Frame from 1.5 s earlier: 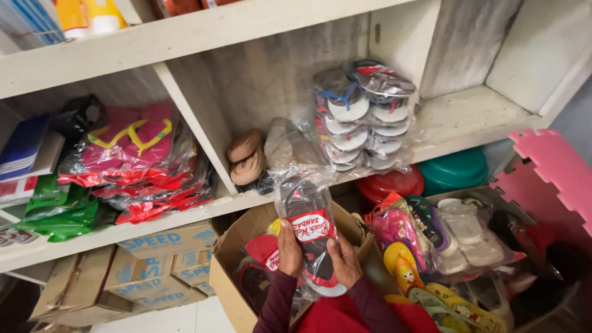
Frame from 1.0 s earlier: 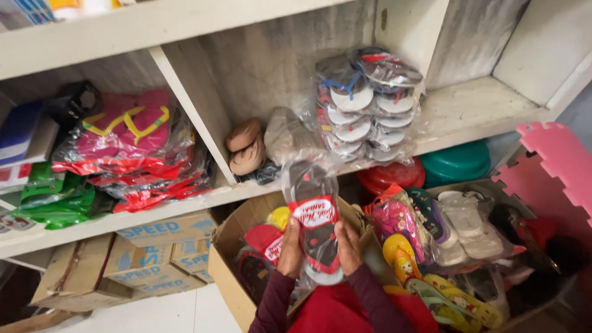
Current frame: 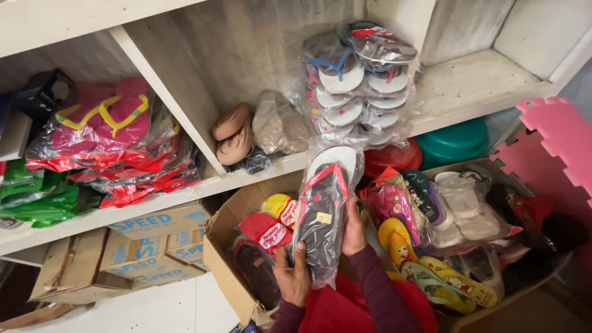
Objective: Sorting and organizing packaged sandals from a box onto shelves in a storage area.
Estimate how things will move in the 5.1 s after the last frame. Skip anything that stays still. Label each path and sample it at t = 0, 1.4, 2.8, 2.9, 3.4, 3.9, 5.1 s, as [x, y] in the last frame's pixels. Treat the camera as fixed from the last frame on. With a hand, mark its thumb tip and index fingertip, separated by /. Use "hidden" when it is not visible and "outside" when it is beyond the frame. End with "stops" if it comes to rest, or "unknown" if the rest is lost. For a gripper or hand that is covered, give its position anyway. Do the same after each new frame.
bagged black sandals with red straps: [324, 215] [322, 208] [302, 233] [302, 232] [302, 241] [311, 211] [293, 72]
left hand: [300, 245]/[302, 251] [293, 241]/[292, 231] [277, 186]/[282, 195] [277, 186]/[282, 195] [270, 180]/[275, 184] [316, 232]/[294, 202] [280, 85]/[282, 77]
right hand: [355, 196]/[341, 183] [353, 207]/[337, 190] [315, 238]/[300, 219] [315, 238]/[300, 219] [309, 240]/[299, 228] [325, 207]/[312, 209] [308, 230]/[302, 213]

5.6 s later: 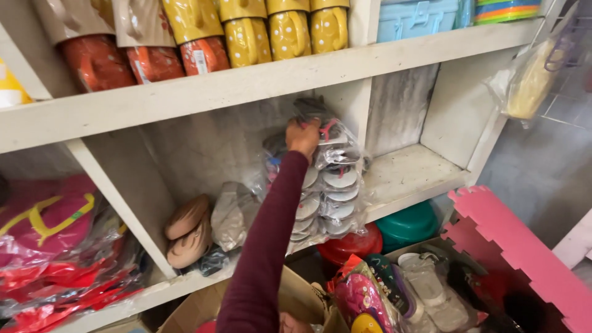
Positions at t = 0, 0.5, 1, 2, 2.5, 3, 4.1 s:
bagged black sandals with red straps: [324, 125] [331, 140] [306, 152] stops
bagged red sandals: [208, 327] [208, 327] [208, 327] outside outside outside outside
left hand: [314, 118]/[298, 116] [323, 132]/[305, 137] [246, 256]/[242, 248] outside outside outside outside

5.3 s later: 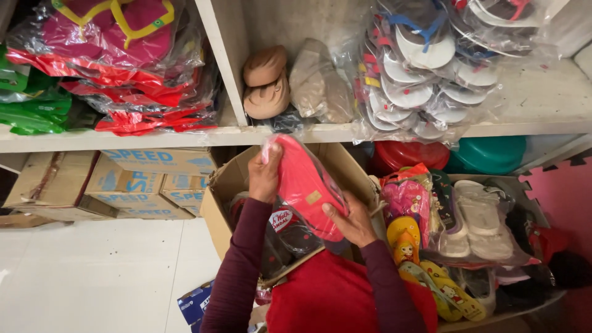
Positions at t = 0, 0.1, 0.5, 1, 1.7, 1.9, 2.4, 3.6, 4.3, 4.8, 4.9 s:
bagged red sandals: [307, 191] [308, 190] [309, 190] [310, 190] [351, 163] [338, 132] [344, 67] [349, 90] stops
bagged yellow sandals: [306, 182] [306, 182] [306, 182] [306, 182] [306, 182] [306, 182] [306, 182] [306, 182] [335, 186] [324, 202] [335, 196]
left hand: [277, 147]/[284, 149] [279, 144]/[287, 147] [281, 142]/[290, 145] [280, 141]/[290, 150] [355, 223]/[329, 190] [336, 186]/[313, 150] [342, 83]/[327, 54] [281, 190]/[275, 189] [304, 210]/[311, 180] [301, 211]/[331, 186] [301, 201]/[332, 175]
right hand: [324, 206]/[330, 192] [326, 204]/[330, 192] [329, 200]/[331, 193] [334, 197]/[331, 191] [370, 185]/[360, 171] [349, 198]/[356, 167] [333, 202]/[336, 175] [358, 194]/[358, 184] [365, 193]/[370, 183] [324, 217]/[330, 194] [330, 210]/[332, 193]

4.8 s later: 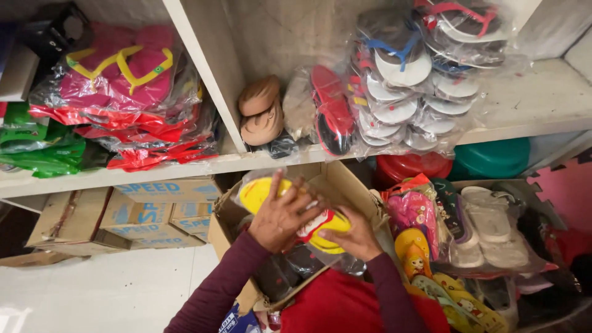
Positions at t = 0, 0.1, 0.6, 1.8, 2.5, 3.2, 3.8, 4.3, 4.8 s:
bagged yellow sandals: [303, 217] [312, 212] [323, 195] [380, 216] [385, 215] [377, 214] [361, 228] [304, 156] [319, 100]
left hand: [297, 228]/[323, 202] [296, 219]/[321, 191] [320, 213]/[295, 183] [377, 291]/[381, 275] [365, 293]/[363, 294] [354, 278]/[354, 269] [345, 266]/[321, 220] [294, 195]/[280, 178] [306, 117]/[285, 96]
right hand: [321, 233]/[326, 210] [326, 225]/[329, 208] [334, 215]/[333, 203] [409, 211]/[363, 188] [417, 212]/[378, 182] [408, 217]/[372, 183] [384, 206]/[349, 194] [310, 248]/[303, 233] [316, 222]/[315, 212]

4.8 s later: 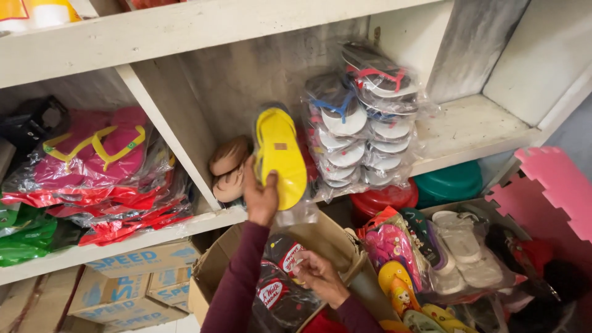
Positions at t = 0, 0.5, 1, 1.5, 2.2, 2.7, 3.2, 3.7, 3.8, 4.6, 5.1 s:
bagged yellow sandals: [279, 157] [298, 149] [303, 152] [297, 157] stops
bagged black sandals with yellow straps: [289, 256] [289, 256] [289, 256] [289, 256] [273, 250] [249, 267] [226, 256] [277, 248] [285, 248] [340, 266] [344, 262]
left hand: [271, 172]/[251, 157] [293, 155]/[276, 140] [294, 165]/[278, 158] [265, 271]/[261, 272] [307, 287]/[318, 265] [263, 312]/[262, 279] [261, 275]/[248, 261] [292, 281]/[284, 264] [299, 290]/[287, 275] [318, 314]/[327, 327] [324, 316]/[325, 294]
right hand: [295, 270]/[293, 260] [298, 265]/[296, 256] [311, 266]/[308, 254] [322, 254]/[319, 247] [324, 252]/[322, 244] [326, 250]/[325, 244] [293, 285]/[283, 265] [297, 276]/[297, 258] [300, 273]/[298, 254] [380, 248]/[354, 235] [378, 241]/[353, 231]

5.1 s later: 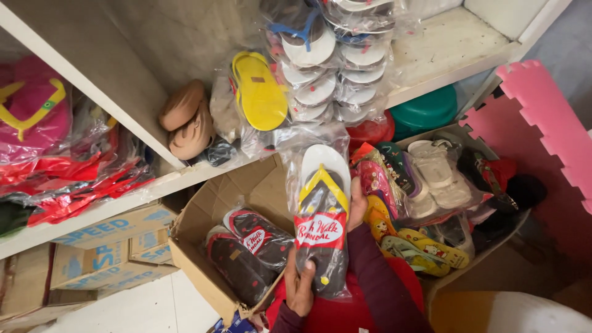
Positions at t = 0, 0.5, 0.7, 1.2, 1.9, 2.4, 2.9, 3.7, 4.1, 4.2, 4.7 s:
bagged black sandals with yellow straps: [321, 220] [321, 214] [316, 213] [318, 222] [320, 224] [322, 241] [317, 241] [263, 226] [308, 243] [309, 238] [316, 251]
left hand: [307, 261]/[306, 238] [320, 287]/[301, 252] [300, 272]/[286, 248] [280, 272]/[287, 254] [287, 279]/[293, 259] [317, 288]/[303, 258] [306, 274]/[302, 255] [291, 242]/[289, 241] [290, 237]/[296, 247] [288, 233]/[292, 234] [308, 257]/[294, 235]
right hand: [357, 178]/[331, 171] [366, 171]/[342, 160] [368, 171]/[347, 158] [362, 172]/[333, 162] [364, 170]/[332, 162] [342, 176]/[317, 178] [327, 211]/[307, 187] [319, 222]/[318, 218] [315, 240]/[302, 224] [310, 239]/[303, 217] [322, 227]/[305, 210]

